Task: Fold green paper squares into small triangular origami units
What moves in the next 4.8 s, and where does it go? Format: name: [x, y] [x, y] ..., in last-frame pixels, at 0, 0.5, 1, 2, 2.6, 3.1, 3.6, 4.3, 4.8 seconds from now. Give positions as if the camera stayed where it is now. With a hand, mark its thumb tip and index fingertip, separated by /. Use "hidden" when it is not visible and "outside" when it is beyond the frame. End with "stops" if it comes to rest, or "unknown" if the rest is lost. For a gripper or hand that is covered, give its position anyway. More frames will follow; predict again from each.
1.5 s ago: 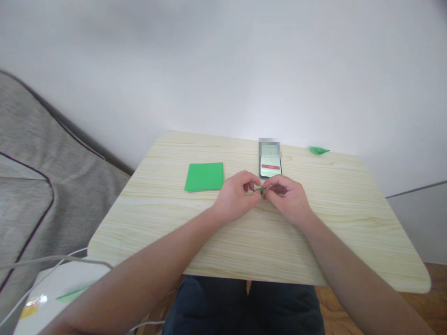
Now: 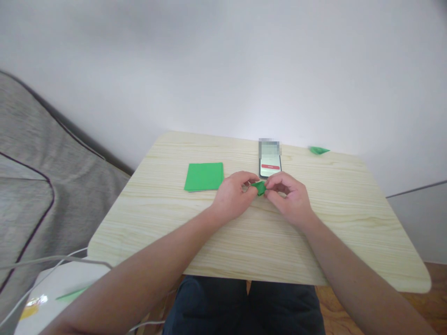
folded green origami unit: [259, 187] [259, 187] [260, 188] [262, 185] [265, 184] [268, 185] [265, 185] [262, 187] [260, 188]
left hand: [252, 188]/[260, 182] [253, 188]/[259, 185] [254, 187]/[258, 184] [260, 192]/[263, 185] [261, 191]/[264, 184] [265, 195]/[268, 187] [261, 192]/[263, 186] [257, 188]/[258, 187] [256, 191]/[259, 189]
right hand: [268, 193]/[268, 190] [269, 196]/[267, 196] [269, 197]/[267, 196] [266, 188]/[267, 186] [266, 186]/[269, 184] [267, 186]/[268, 185] [267, 185]/[265, 185] [264, 188]/[261, 184] [265, 189]/[264, 188]

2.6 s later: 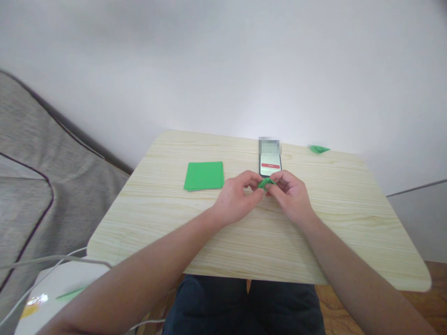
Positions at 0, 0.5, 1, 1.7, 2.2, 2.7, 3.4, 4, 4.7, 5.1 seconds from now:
left hand: [261, 191]/[264, 183] [265, 194]/[268, 186] [261, 191]/[263, 186] [257, 187]/[259, 186] [256, 191]/[259, 188] [257, 187]/[260, 187] [259, 185]/[261, 182] [261, 185]/[259, 181] [259, 184]/[260, 182] [261, 181]/[261, 178]

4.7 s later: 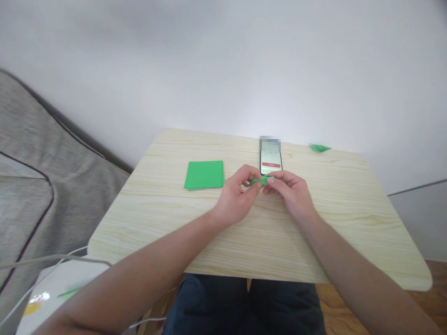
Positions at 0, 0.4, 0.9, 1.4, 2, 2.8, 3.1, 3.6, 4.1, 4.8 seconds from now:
right hand: [268, 180]/[267, 178] [267, 183]/[267, 177] [269, 182]/[269, 178] [272, 181]/[272, 176] [269, 181]/[268, 179] [270, 181]/[269, 179] [272, 180]/[270, 178] [269, 183]/[268, 182] [267, 184]/[267, 183] [267, 182]/[265, 187]

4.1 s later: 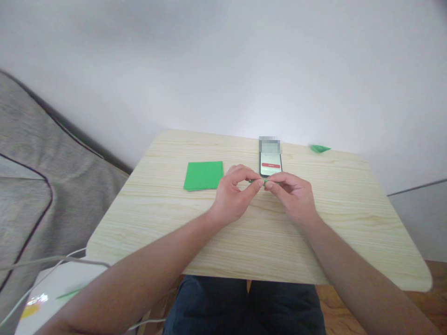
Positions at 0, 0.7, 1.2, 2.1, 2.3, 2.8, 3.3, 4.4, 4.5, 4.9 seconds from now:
left hand: [263, 182]/[262, 184] [259, 176]/[257, 179] [258, 174]/[253, 176] [254, 172]/[253, 170] [255, 173]/[254, 171] [263, 179]/[261, 177] [261, 185]/[256, 181] [260, 189]/[262, 185] [260, 187]/[261, 184] [258, 184]/[258, 180]
right hand: [267, 185]/[267, 184] [266, 183]/[264, 187] [269, 181]/[267, 189] [275, 175]/[274, 191] [275, 174]/[275, 190] [271, 179]/[271, 189] [268, 181]/[270, 192] [267, 183]/[265, 193] [268, 180]/[266, 192] [269, 179]/[273, 191]

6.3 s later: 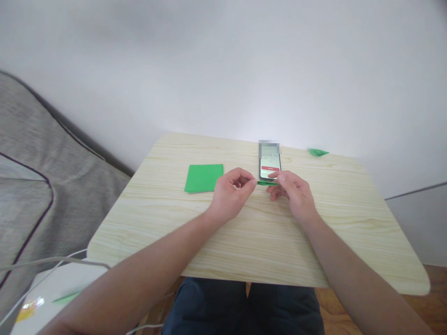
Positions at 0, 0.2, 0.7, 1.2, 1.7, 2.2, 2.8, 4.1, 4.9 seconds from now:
folded green origami unit: [266, 183] [263, 183] [263, 194] [263, 198] [264, 197] [268, 196] [269, 195] [296, 183] [322, 156]
left hand: [257, 181]/[254, 183] [257, 182]/[254, 184] [255, 192]/[257, 192] [257, 197]/[263, 193] [257, 195]/[261, 195] [257, 196]/[262, 195] [258, 195]/[262, 196] [265, 195]/[264, 189] [264, 194]/[262, 193]
right hand: [277, 177]/[270, 178] [270, 184]/[267, 184] [268, 193]/[268, 198] [266, 197]/[267, 198] [268, 201]/[266, 198] [266, 198]/[264, 199] [265, 198]/[264, 198] [308, 183]/[306, 185] [324, 158]/[327, 160]

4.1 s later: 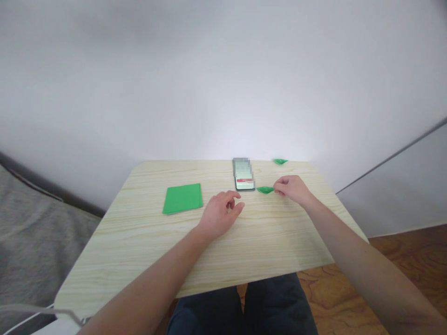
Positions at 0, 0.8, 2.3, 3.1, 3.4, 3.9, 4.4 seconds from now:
folded green origami unit: [265, 190] [283, 165] stops
left hand: [242, 205]/[242, 200] [241, 205]/[241, 204] [240, 206]/[241, 206] [197, 210]/[197, 202] [197, 211]/[194, 204] [195, 210]/[193, 205] [194, 205]/[196, 204]
right hand: [277, 189]/[276, 190] [286, 166]/[290, 167] [297, 167]/[298, 167] [219, 210]/[215, 205] [210, 209]/[208, 204] [211, 209]/[210, 206] [208, 206]/[206, 206]

